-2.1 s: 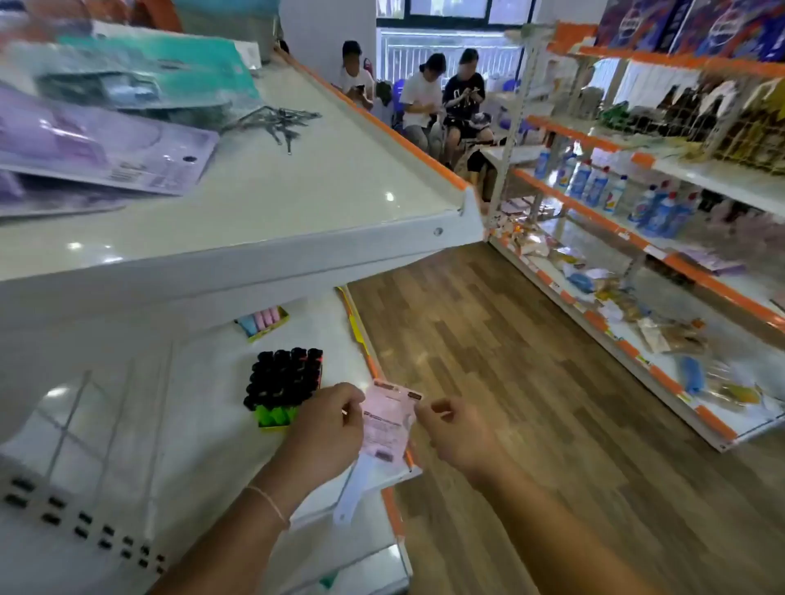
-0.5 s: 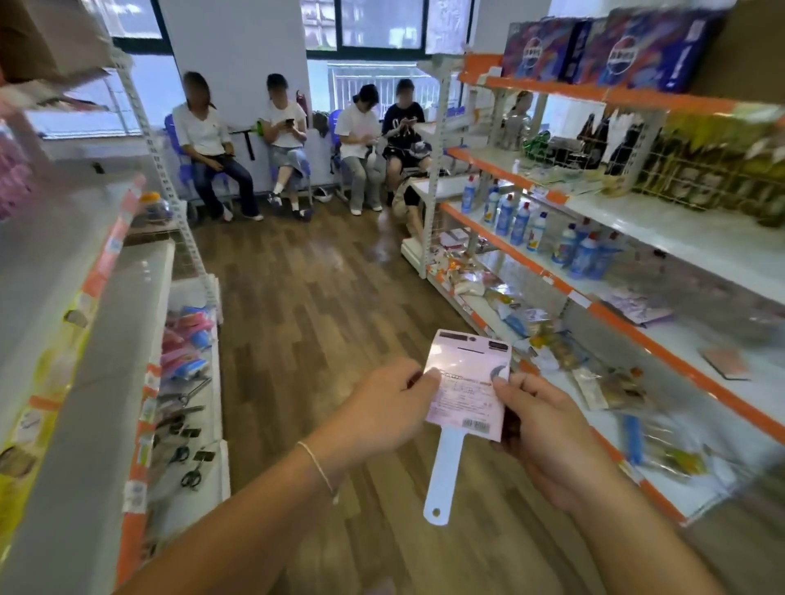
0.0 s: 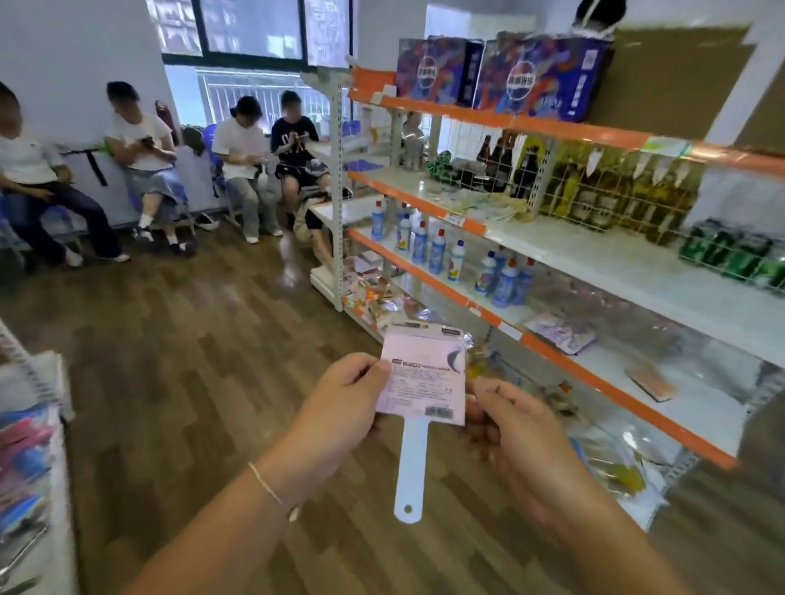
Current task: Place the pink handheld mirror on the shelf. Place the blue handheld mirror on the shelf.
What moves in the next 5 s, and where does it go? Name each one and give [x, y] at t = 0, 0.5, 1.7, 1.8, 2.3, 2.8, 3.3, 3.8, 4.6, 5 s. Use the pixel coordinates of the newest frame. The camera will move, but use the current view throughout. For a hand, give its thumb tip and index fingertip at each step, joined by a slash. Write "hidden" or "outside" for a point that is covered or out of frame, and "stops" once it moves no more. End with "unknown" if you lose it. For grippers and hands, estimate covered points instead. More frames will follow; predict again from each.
pink handheld mirror with pale blue handle: [423, 378] [394, 277] [390, 179] [387, 175] [399, 170] [410, 169] [401, 175] [393, 172] stops
left hand: [384, 361]/[395, 387] [371, 270]/[381, 284] [381, 176]/[385, 182] [379, 172]/[382, 178] [392, 171]/[397, 168] [403, 172]/[406, 169] [396, 176]/[400, 177] [388, 174]/[389, 175] [392, 180]/[394, 182] [406, 185]/[410, 188]
right hand: [475, 387]/[450, 391] [464, 369]/[460, 380] [400, 182]/[404, 178] [397, 179]/[401, 176] [406, 176]/[412, 173] [419, 176]/[422, 173] [407, 183]/[408, 185] [401, 184]/[406, 187] [406, 182]/[407, 182] [440, 191]/[449, 195]

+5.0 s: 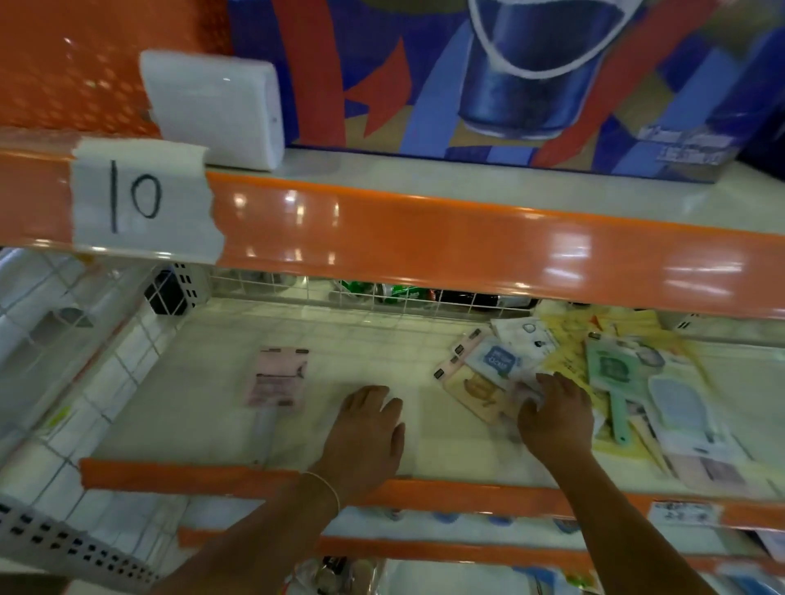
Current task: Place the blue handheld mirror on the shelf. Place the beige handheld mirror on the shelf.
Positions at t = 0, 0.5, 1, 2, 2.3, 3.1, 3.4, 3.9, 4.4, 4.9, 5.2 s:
blue handheld mirror: [498, 359] [486, 361] [382, 371] [270, 379] [273, 379] [273, 379] [281, 377] hidden hidden hidden hidden
beige handheld mirror: [476, 389] [476, 389] [476, 389] [445, 390] [458, 402] [440, 378] [380, 375] [308, 369] [272, 366] [271, 372] [271, 372]
left hand: [398, 426]/[392, 412] [403, 434]/[397, 432] [326, 427]/[328, 417] [335, 407]/[342, 395] [413, 415]/[414, 406] [386, 422]/[378, 422] [339, 433]/[333, 446] [270, 412]/[274, 423] [317, 392]/[321, 389] [481, 386]/[478, 364] [537, 401]/[530, 379]
right hand: [527, 404]/[535, 389] [517, 399]/[519, 384] [420, 402]/[415, 398] [420, 407]/[420, 400] [502, 429]/[501, 407] [468, 418]/[468, 417] [406, 412]/[406, 416] [319, 403]/[326, 405] [377, 388]/[372, 376] [550, 398]/[548, 387] [600, 416]/[596, 403]

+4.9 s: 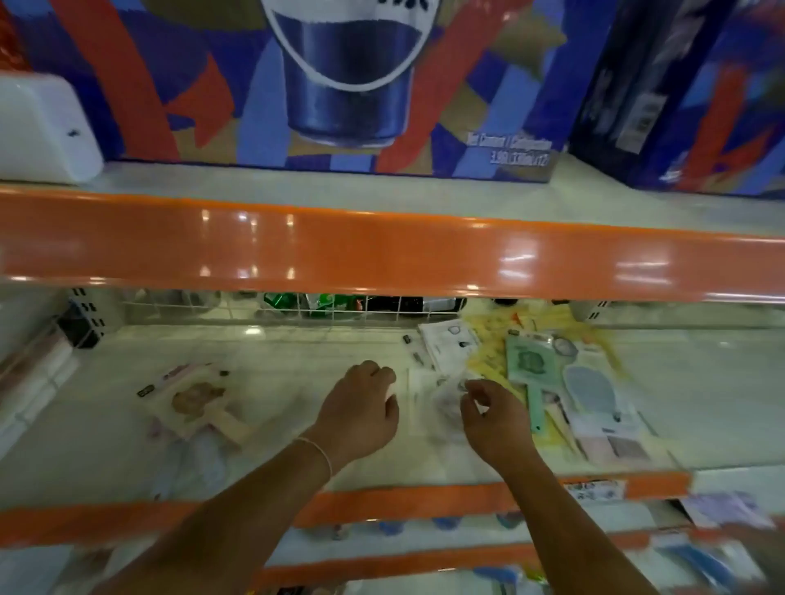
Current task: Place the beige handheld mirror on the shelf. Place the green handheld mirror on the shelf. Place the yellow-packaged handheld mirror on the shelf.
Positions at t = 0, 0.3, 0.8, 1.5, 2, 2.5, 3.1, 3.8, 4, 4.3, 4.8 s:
green handheld mirror: [531, 362] [531, 362] [527, 354] [496, 371] [359, 366] [223, 392] [187, 394] stops
yellow-packaged handheld mirror: [470, 383] [470, 383] [498, 385] [482, 398] [482, 398] [482, 398] [482, 398] [508, 377] [514, 383] [517, 384] [510, 414]
left hand: [396, 390]/[395, 369] [454, 399]/[449, 379] [464, 394]/[456, 383] [417, 415]/[405, 412] [270, 420]/[272, 424] [157, 438]/[161, 435] [236, 398]/[239, 387] [466, 389]/[459, 375] [481, 388]/[463, 373] [481, 391]/[472, 392] [487, 403]/[484, 413]
right hand: [465, 395]/[465, 385] [515, 408]/[513, 396] [519, 421]/[517, 408] [487, 410]/[500, 398] [353, 430]/[363, 407] [215, 450]/[228, 432] [309, 417]/[310, 405] [509, 403]/[522, 388] [523, 399]/[530, 386] [531, 398]/[538, 377] [517, 421]/[516, 400]

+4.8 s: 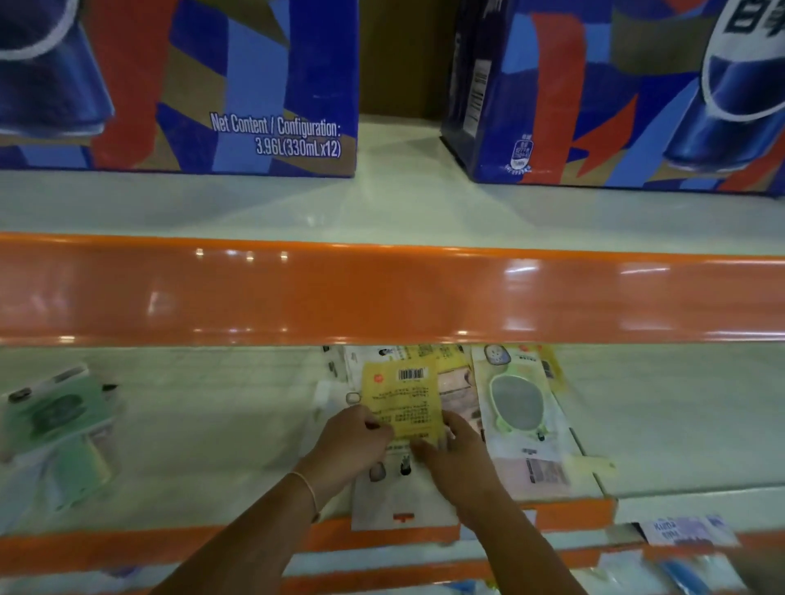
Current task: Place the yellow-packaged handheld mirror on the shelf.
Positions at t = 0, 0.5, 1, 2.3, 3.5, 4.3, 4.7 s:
yellow-packaged handheld mirror: [402, 437] [536, 419] [637, 409] [658, 408] hidden hidden hidden
yellow-packaged handheld mirror: [516, 401] [516, 401] [516, 401] [553, 406] [643, 404] [659, 408] [659, 408]
yellow-packaged handheld mirror: hidden hidden hidden [551, 387] [551, 387] [533, 387] [547, 367]
left hand: [386, 422]/[378, 434] [480, 418]/[474, 428] [556, 453]/[533, 414] [528, 437]/[516, 418] [534, 442]/[519, 429] [521, 448]/[504, 432] [521, 450]/[504, 435]
right hand: [417, 442]/[420, 418] [553, 424]/[557, 402] [658, 406]/[667, 395] [580, 415]/[585, 382] [668, 420]/[674, 405] [517, 417]/[540, 369] [558, 379]/[565, 345]

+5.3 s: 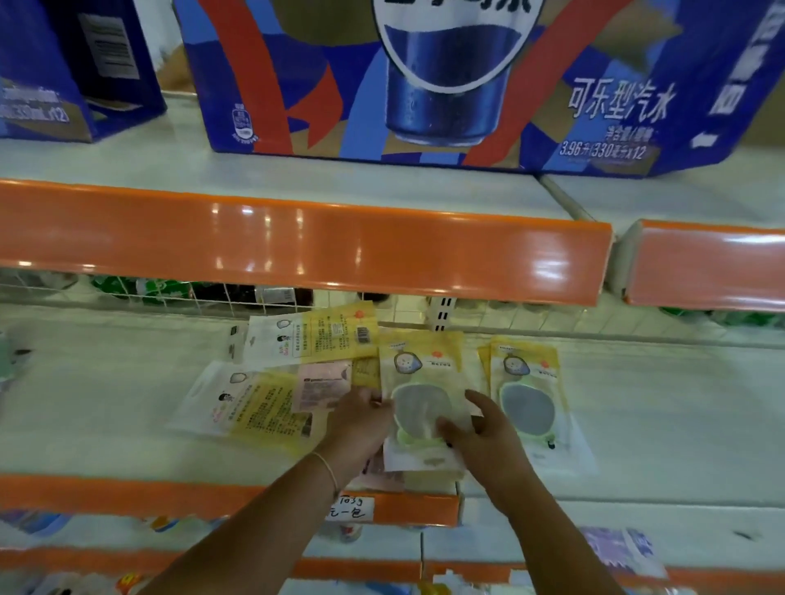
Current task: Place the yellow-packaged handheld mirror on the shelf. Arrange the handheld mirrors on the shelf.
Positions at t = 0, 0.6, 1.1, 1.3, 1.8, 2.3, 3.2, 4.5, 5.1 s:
yellow-packaged handheld mirror: [422, 406] [535, 409] [533, 397] [535, 408] stops
pink handheld mirror with yellow handle: [380, 474] [380, 474] [380, 474] [380, 474] [329, 452] [328, 451] [181, 372] outside outside
left hand: [392, 397]/[394, 405] [444, 407]/[441, 387] [397, 413]/[399, 403] [348, 416]/[333, 406] [330, 419]/[310, 418] [323, 416]/[308, 426] [137, 373]/[137, 376] outside [175, 363]/[185, 349]
right hand: [438, 423]/[457, 395] [540, 430]/[565, 404] [489, 429]/[495, 412] [409, 433]/[408, 417] [373, 431]/[370, 421] [405, 479]/[410, 454] [231, 421]/[227, 434] [46, 376]/[42, 368] [282, 379]/[289, 372]

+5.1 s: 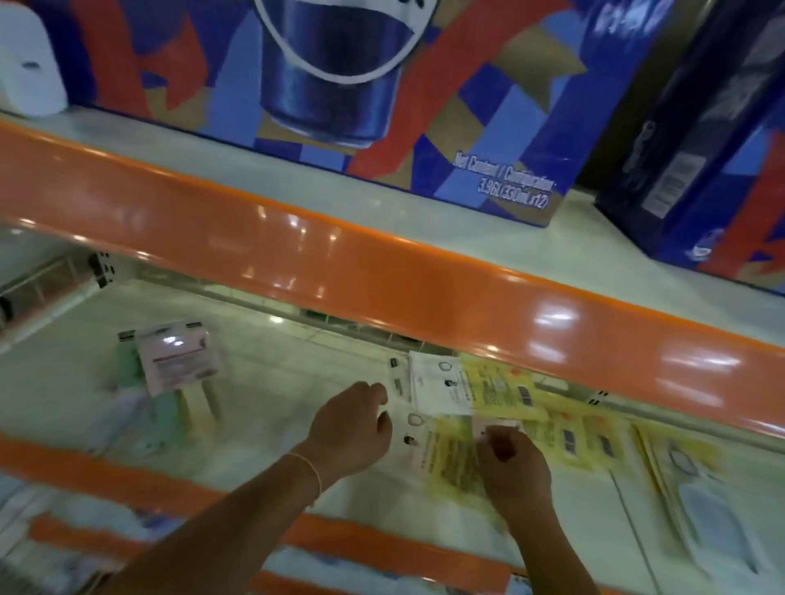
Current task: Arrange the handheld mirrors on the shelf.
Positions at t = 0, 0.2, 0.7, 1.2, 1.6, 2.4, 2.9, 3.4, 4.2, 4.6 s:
pink handheld mirror with yellow handle: [495, 431] [499, 444] [499, 446] [508, 467] [401, 426] [203, 357] [175, 350] stops
yellow-packaged handheld mirror: [444, 451] [444, 451] [444, 451] [444, 451] [444, 451] [444, 451] [444, 451] [444, 451] [474, 499] [536, 481]
left hand: [389, 403]/[388, 387] [439, 435]/[437, 421] [459, 464]/[451, 465] [471, 440]/[460, 473] [367, 416]/[373, 434] [115, 380]/[117, 400] [154, 349]/[154, 354] [354, 389]/[355, 385] [449, 469]/[444, 457] [494, 468]/[487, 446]
right hand: [484, 439]/[483, 430] [500, 467]/[527, 456] [488, 466]/[519, 446] [514, 519]/[538, 464] [443, 494]/[461, 454] [217, 408]/[238, 424] [222, 397]/[235, 387] [415, 436]/[441, 418] [467, 515]/[483, 453] [549, 455]/[557, 454]

